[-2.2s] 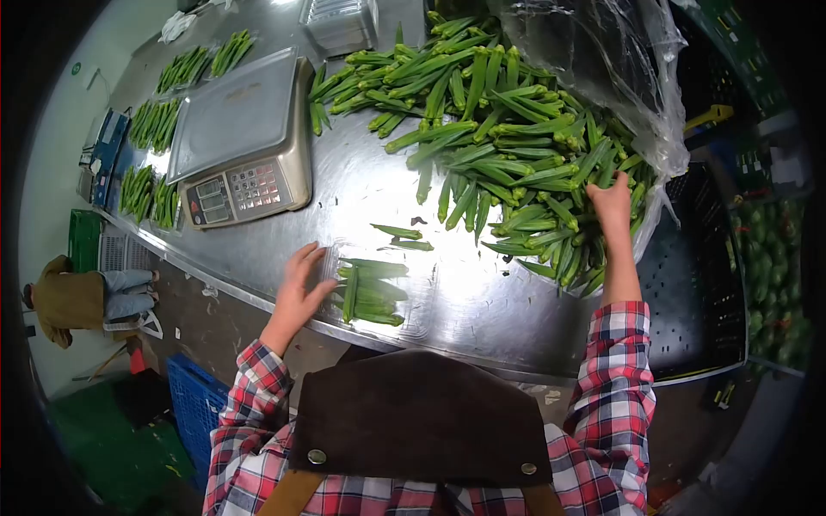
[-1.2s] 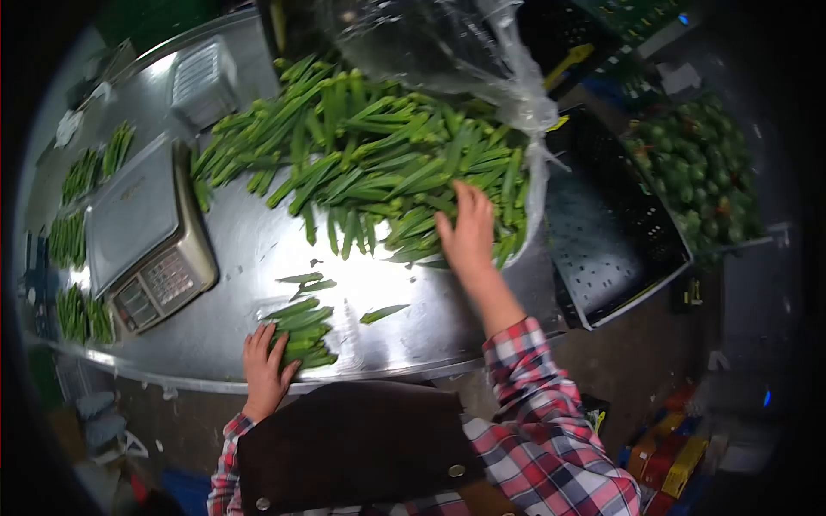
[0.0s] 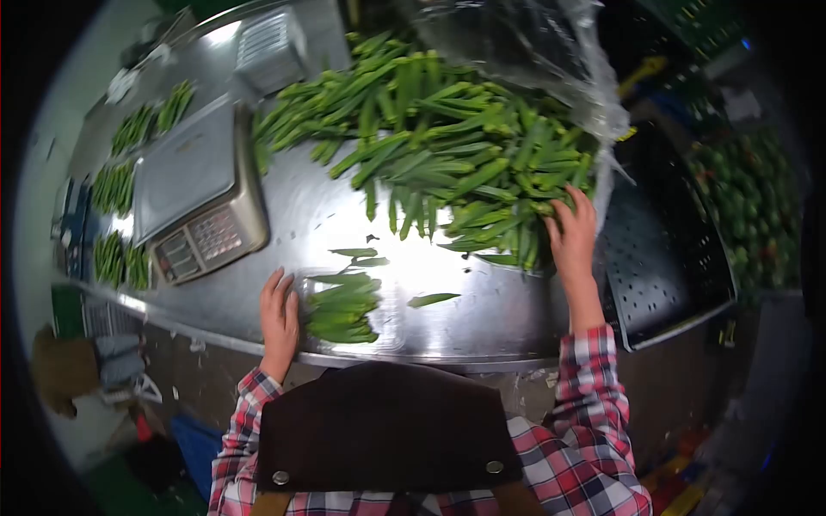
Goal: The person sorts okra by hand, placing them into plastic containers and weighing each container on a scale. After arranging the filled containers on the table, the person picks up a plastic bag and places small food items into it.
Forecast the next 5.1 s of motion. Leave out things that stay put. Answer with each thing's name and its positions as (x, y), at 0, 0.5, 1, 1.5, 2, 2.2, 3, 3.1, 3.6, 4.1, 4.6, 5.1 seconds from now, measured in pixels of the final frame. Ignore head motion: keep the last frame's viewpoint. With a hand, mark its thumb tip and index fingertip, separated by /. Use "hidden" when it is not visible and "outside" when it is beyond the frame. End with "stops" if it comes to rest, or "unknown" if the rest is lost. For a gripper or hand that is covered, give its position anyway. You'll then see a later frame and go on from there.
clear plastic okra tray: (346, 308) (342, 311) (335, 302) (203, 191) (194, 188) (194, 188) (194, 188) (194, 188) (195, 187) (147, 245) (81, 259) (95, 249)
left hand: (293, 296)/(289, 279) (294, 311)/(289, 298) (287, 311)/(284, 298) (186, 285)/(201, 279) (226, 305)/(236, 301) (233, 308)/(242, 303) (225, 309)/(232, 300) (227, 308)/(233, 299) (232, 308)/(239, 300) (114, 258)/(129, 247) (71, 284)/(76, 270) (85, 267)/(94, 268)
right hand: (554, 218)/(557, 202) (359, 292)/(360, 280) (395, 317)/(398, 313) (229, 203)/(239, 199) (407, 186)/(414, 169) (395, 153)/(399, 149) (191, 170)/(192, 154) (210, 165)/(215, 147) (209, 205)/(220, 213) (157, 244)/(162, 243) (106, 241)/(112, 239) (111, 234)/(118, 233)

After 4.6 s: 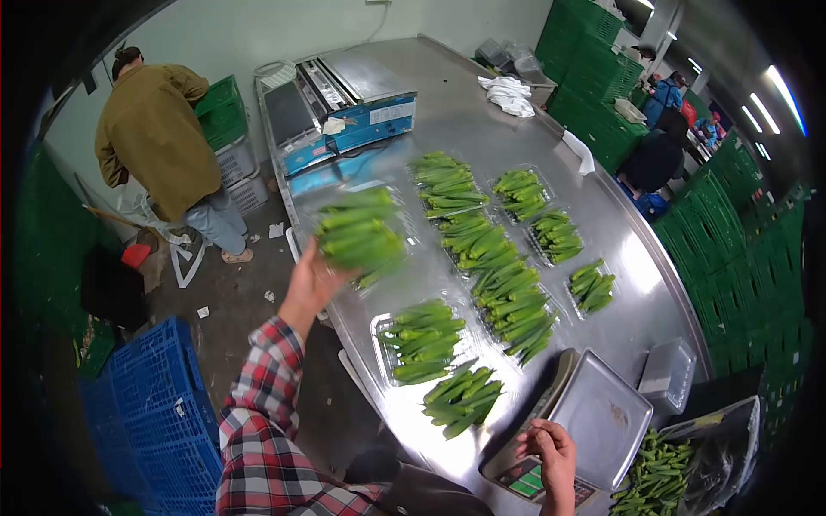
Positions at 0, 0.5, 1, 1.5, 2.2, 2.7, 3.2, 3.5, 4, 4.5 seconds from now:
clear plastic okra tray: (361, 232) (349, 202) (359, 206) (359, 206) hidden hidden hidden hidden hidden hidden
left hand: (314, 237)/(340, 233) (321, 201)/(320, 209) (320, 231)/(306, 217) unknown
right hand: (541, 431)/(533, 424) (543, 425)/(536, 419) (642, 419)/(636, 419) unknown

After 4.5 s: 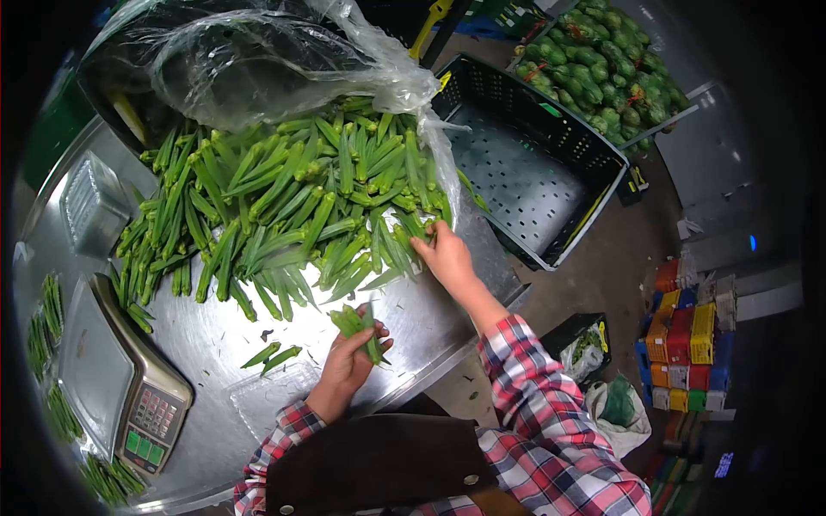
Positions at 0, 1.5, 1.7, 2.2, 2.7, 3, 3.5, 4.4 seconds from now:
clear plastic okra tray: (275, 397) (275, 397) (275, 397) (275, 397) (275, 397) (275, 397) (288, 417) (284, 403)
handful of okra pods: (359, 333) (381, 312) (384, 313) (385, 312) (371, 321) (295, 399) (294, 427) (277, 414)
left hand: (369, 331)/(367, 306) (384, 309)/(392, 293) (388, 307)/(397, 288) (385, 311)/(397, 288) (375, 330)/(382, 310) (297, 420)/(293, 382) (302, 448)/(261, 424) (341, 378)/(338, 351)
right hand: (416, 242)/(431, 241) (429, 253)/(442, 255) (435, 255)/(445, 257) (425, 253)/(435, 252) (424, 290)/(429, 293) (420, 280)/(425, 278) (360, 374)/(355, 366) (407, 276)/(414, 285)

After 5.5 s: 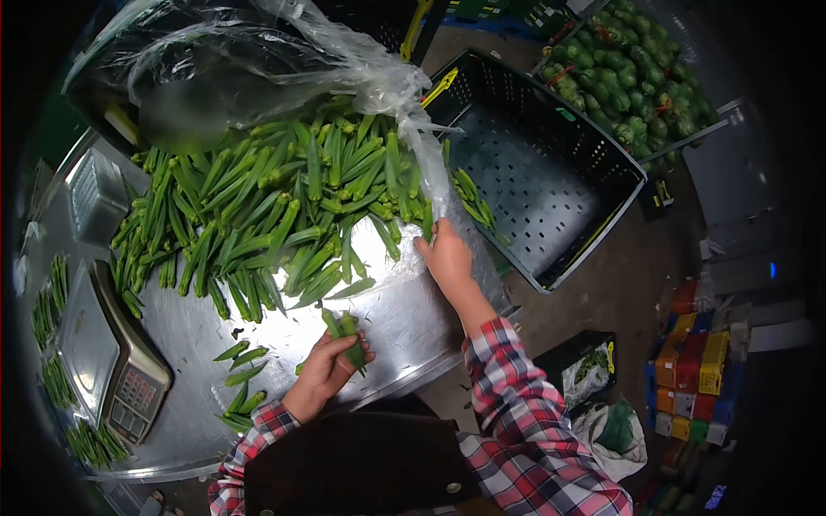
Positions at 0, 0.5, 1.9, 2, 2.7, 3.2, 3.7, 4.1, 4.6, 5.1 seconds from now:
handful of okra pods: (346, 339) (356, 302) (294, 371) (290, 368) (307, 349) (245, 415) (246, 415) hidden hidden hidden
large clear plastic bag: (271, 71) (286, 55) (282, 69) (284, 70) (235, 104) stops
left hand: (353, 337)/(354, 322) (359, 295)/(367, 275) (286, 363)/(304, 351) (280, 360)/(301, 343) (311, 344)/(309, 317) (269, 433)/(243, 395) (258, 441)/(213, 411) (263, 437)/(235, 395) (245, 442)/(218, 400) (210, 421)/(194, 401)
right hand: (420, 239)/(433, 239) (377, 273)/(387, 269) (379, 175)/(397, 162) (380, 178)/(399, 161) (372, 201)/(353, 174) (379, 195)/(360, 173) (261, 377)/(245, 361) (277, 363)/(280, 352) (303, 287)/(286, 273) (229, 416)/(218, 398)

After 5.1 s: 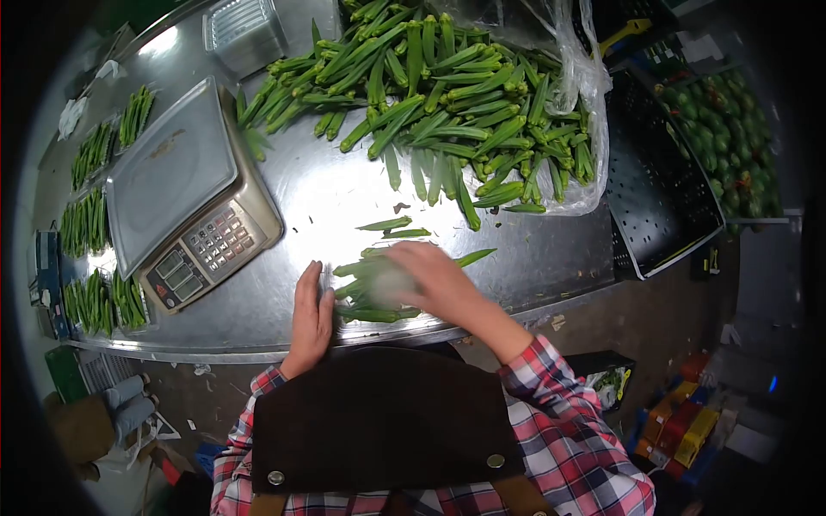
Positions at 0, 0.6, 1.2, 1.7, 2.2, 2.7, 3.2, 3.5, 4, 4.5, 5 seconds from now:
clear plastic okra tray: (377, 286) (369, 276) (180, 184) (160, 188) (161, 190) (161, 190) (159, 188) (144, 191) (142, 190) (141, 192) (74, 273)
long okra pod: hidden hidden hidden hidden hidden hidden (156, 177) (173, 158) hidden hidden hidden
left hand: (328, 294)/(316, 266) (315, 287)/(304, 261) (144, 198)/(138, 164) (114, 197)/(115, 173) (77, 278)/(81, 263) (90, 205)/(88, 197) (135, 192)/(135, 179) (122, 206)/(123, 198) (106, 214)/(107, 209) (126, 228)/(118, 207) (75, 290)/(79, 280)
right hand: (394, 285)/(393, 260) (434, 275)/(432, 270) (208, 165)/(214, 157) (232, 174)/(234, 157) (298, 246)/(297, 235) (285, 234)/(285, 224) (174, 169)/(180, 157) (192, 136)/(199, 134) (164, 151)/(172, 141) (188, 172)/(195, 167) (84, 253)/(89, 245)

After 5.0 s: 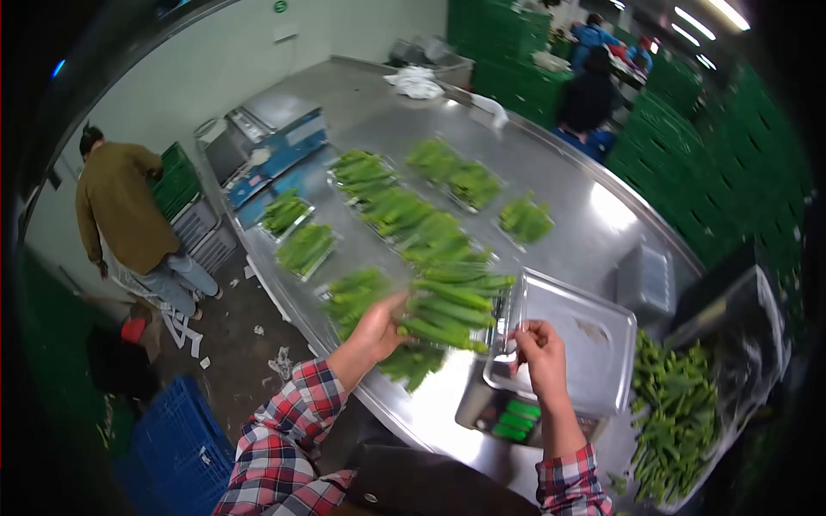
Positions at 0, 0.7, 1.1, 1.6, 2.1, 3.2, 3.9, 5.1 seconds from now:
clear plastic okra tray: (454, 307) (293, 198) (274, 220) (283, 227) (283, 227) hidden hidden hidden
empty clear plastic tray: hidden hidden hidden hidden hidden (680, 377) (560, 497) (603, 497)
small okra pod: (626, 513) (626, 513) (626, 513) (626, 513) (626, 513) (626, 513) (628, 514) outside
left hand: (405, 296)/(415, 294) (272, 211)/(282, 210) (249, 237)/(257, 237) (252, 245)/(250, 246) (280, 232)/(278, 226) (526, 371)/(526, 342) outside outside/(615, 515)
right hand: (515, 334)/(515, 328) (436, 295)/(435, 294) (467, 334)/(463, 335) (466, 346)/(462, 346) (646, 355)/(642, 356) (651, 449)/(659, 441) outside outside

